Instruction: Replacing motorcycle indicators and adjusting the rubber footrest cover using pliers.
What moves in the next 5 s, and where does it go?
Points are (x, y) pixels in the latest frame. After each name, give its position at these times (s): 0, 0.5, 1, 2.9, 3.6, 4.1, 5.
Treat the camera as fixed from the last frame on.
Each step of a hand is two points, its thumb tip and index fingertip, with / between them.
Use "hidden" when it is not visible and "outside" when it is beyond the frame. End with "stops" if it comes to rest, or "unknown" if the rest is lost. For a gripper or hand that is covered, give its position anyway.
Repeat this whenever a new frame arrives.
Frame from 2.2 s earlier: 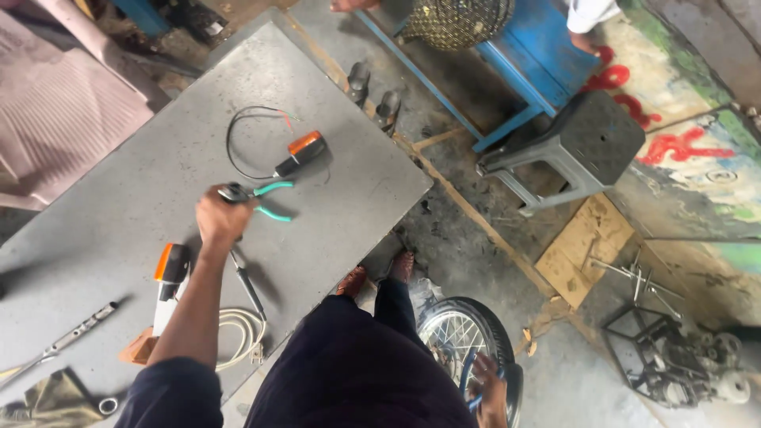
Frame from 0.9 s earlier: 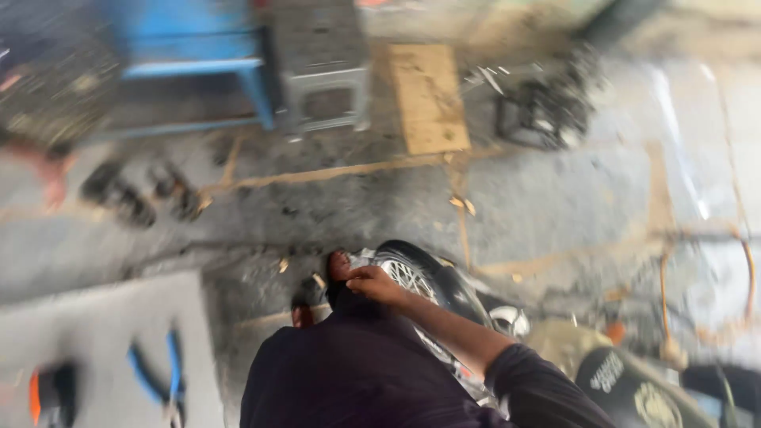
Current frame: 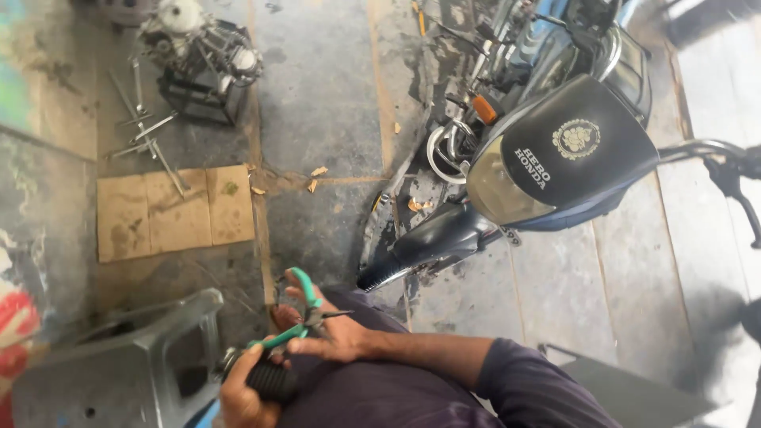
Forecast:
green-handled needle-nose pliers: (306, 317) (356, 162) (392, 64) hidden (412, 123) (420, 118) (434, 108)
black ribbed rubber footrest: (262, 376) (267, 222) outside (416, 19) hidden hidden (440, 57)
left hand: (255, 348)/(270, 340) (274, 180)/(280, 191) outside (418, 21)/(425, 26) (423, 107)/(425, 109) (449, 113)/(450, 119) (453, 109)/(454, 114)
right hand: (296, 350)/(298, 271) (351, 160)/(340, 161) (384, 57)/(378, 69) unknown

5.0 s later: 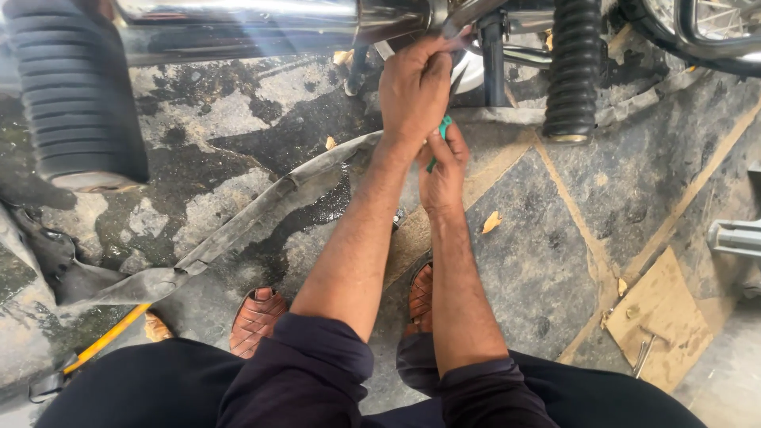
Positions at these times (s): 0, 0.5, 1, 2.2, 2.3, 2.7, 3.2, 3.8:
green-handled needle-nose pliers: (445, 121) (432, 115) (405, 124) (455, 116) (458, 117) (465, 114) (473, 114) (462, 113)
left hand: (435, 51)/(454, 38) (435, 54)/(452, 42) (438, 69)/(437, 73) (463, 53)/(466, 69) (462, 50)/(464, 67) (452, 52)/(452, 66) (451, 50)/(448, 71) (454, 50)/(452, 64)
right hand: (436, 129)/(430, 123) (434, 109)/(414, 86) (421, 101)/(399, 82) (447, 118)/(432, 131) (450, 117)/(437, 131) (454, 114)/(441, 135) (463, 113)/(455, 137) (457, 112)/(444, 134)

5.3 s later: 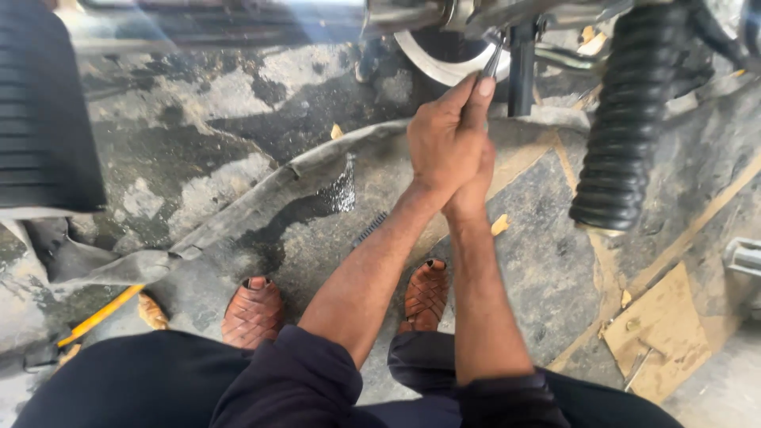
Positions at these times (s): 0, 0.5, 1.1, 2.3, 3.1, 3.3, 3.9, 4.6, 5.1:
green-handled needle-nose pliers: (491, 64) (482, 127) (470, 217) stops
black ribbed rubber footrest: (372, 231) (372, 231) (372, 231) (372, 231) (394, 224) (435, 196) (475, 192) (471, 199) (473, 200)
bare metal footrest peg: (521, 71) hidden hidden (446, 129) (454, 165) stops
small metal pivot pin: hidden hidden hidden hidden hidden (449, 175) (495, 172) stops
left hand: (487, 93)/(483, 82) (466, 145)/(456, 119) (505, 71)/(504, 32) (423, 161)/(426, 139) (406, 228)/(415, 209) (445, 189)/(459, 167) (493, 167)/(503, 163) (494, 164)/(496, 168) (495, 171)/(503, 166)
right hand: (462, 135)/(454, 119) (437, 188)/(434, 180) (578, 81)/(571, 71) (491, 167)/(492, 158) (430, 206)/(435, 196) (451, 182)/(453, 176) (507, 201)/(517, 166) (502, 193)/(506, 180) (508, 180)/(500, 177)

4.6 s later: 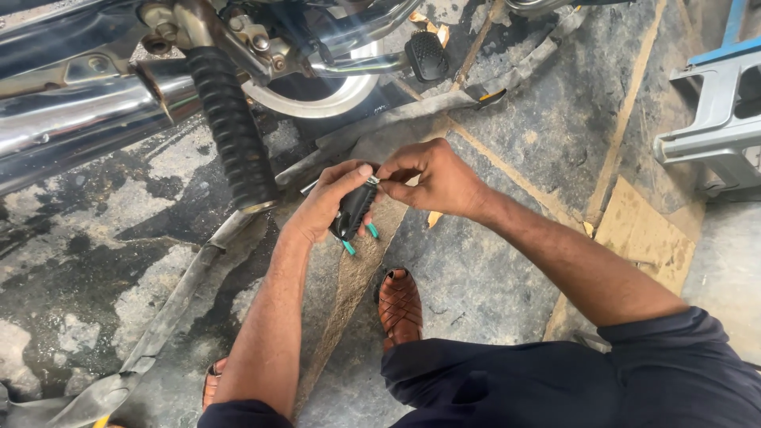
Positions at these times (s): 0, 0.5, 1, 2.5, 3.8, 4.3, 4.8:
black ribbed rubber footrest: (354, 208) (357, 208) (356, 211) (355, 216) (353, 210) (363, 192) (368, 193)
small metal pivot pin: (372, 180) (372, 179) (366, 181) hidden (366, 192) (366, 164) hidden
left hand: (364, 171)/(378, 172) (367, 176)/(383, 168) (372, 187)/(384, 169) (378, 196)/(383, 191) (360, 174)/(375, 196) (350, 150)/(370, 158) (366, 148)/(377, 164)
right hand: (383, 191)/(381, 179) (386, 178)/(382, 178) (386, 196)/(381, 184) (392, 207)/(387, 191) (387, 201)/(381, 197) (379, 174)/(370, 156) (384, 172)/(383, 157)

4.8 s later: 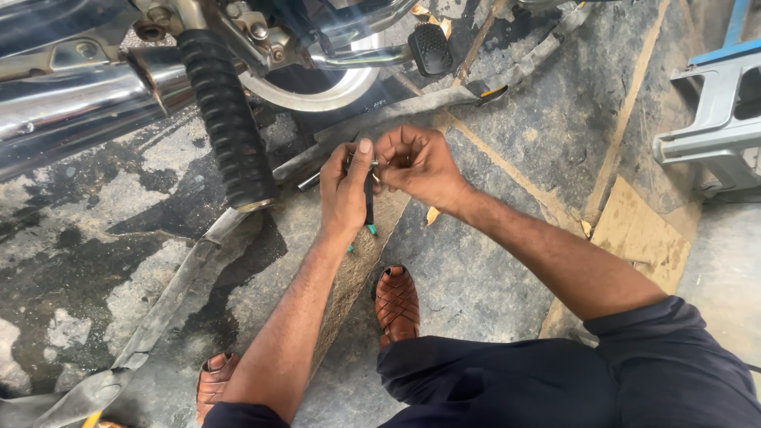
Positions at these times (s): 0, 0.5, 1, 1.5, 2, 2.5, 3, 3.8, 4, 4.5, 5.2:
green-handled needle-nose pliers: (365, 232) (365, 232) (358, 219) (387, 204) (381, 205) (380, 209) (384, 242) (371, 260) stops
black ribbed rubber footrest: (366, 193) (353, 198) (335, 205) (338, 202) (344, 209) (337, 209) (312, 216) (352, 225) (359, 226) (379, 220) (383, 216)
small metal pivot pin: hidden hidden hidden (332, 175) (340, 179) hidden hidden hidden hidden (371, 196) (313, 157)
left hand: (365, 146)/(375, 162) (358, 157)/(364, 164) (326, 162)/(329, 169) (335, 157)/(344, 163) (342, 161)/(349, 173) (340, 165)/(348, 177) (330, 178)/(312, 185) (371, 206)/(355, 191) (382, 207)/(362, 191) (384, 195)/(376, 183) (309, 146)/(309, 145)
right hand: (382, 171)/(381, 155) (389, 186)/(388, 168) (358, 242)/(361, 213) (383, 221)/(374, 227) (379, 217)/(367, 224) (375, 224)/(375, 236) (380, 247)/(382, 259) (358, 251)/(362, 219) (360, 246)/(353, 230) (371, 229)/(367, 217) (393, 219)/(374, 218)

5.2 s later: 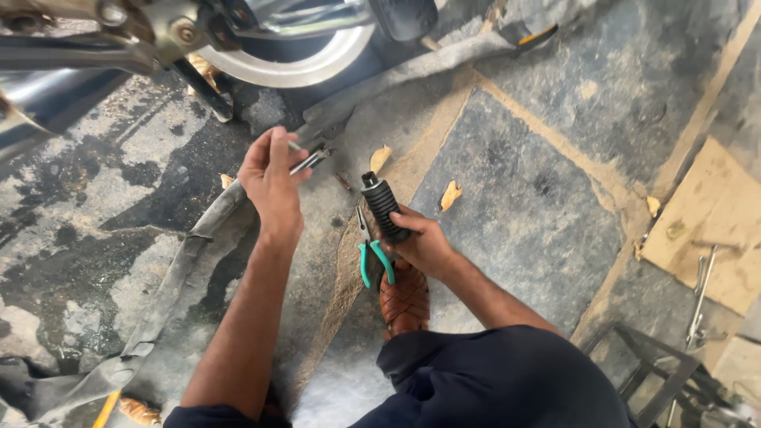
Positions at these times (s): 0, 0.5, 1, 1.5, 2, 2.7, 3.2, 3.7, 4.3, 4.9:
black ribbed rubber footrest: (383, 208) (301, 134) (276, 98) (263, 82) (283, 95) (282, 112) (280, 136) (276, 205) (252, 151) (269, 81)
small metal pivot pin: (295, 146) hidden hidden hidden hidden (316, 87) (300, 61) (298, 83) (296, 109) hidden
left hand: (286, 135)/(290, 131) (234, 104)/(271, 91) (222, 83)/(276, 95) (266, 116)/(225, 47) (255, 118)/(231, 66) (267, 126)/(223, 85) (270, 146)/(228, 106) (231, 207)/(208, 181) (205, 160)/(193, 123) (265, 76)/(216, 50)
right hand: (393, 213)/(375, 208) (312, 167)/(308, 151) (283, 110)/(278, 108) (280, 111)/(277, 95) (308, 100)/(279, 84) (320, 106)/(302, 92) (319, 73)/(292, 56) (321, 111)/(306, 82) (291, 116)/(269, 104) (283, 84)/(266, 87)

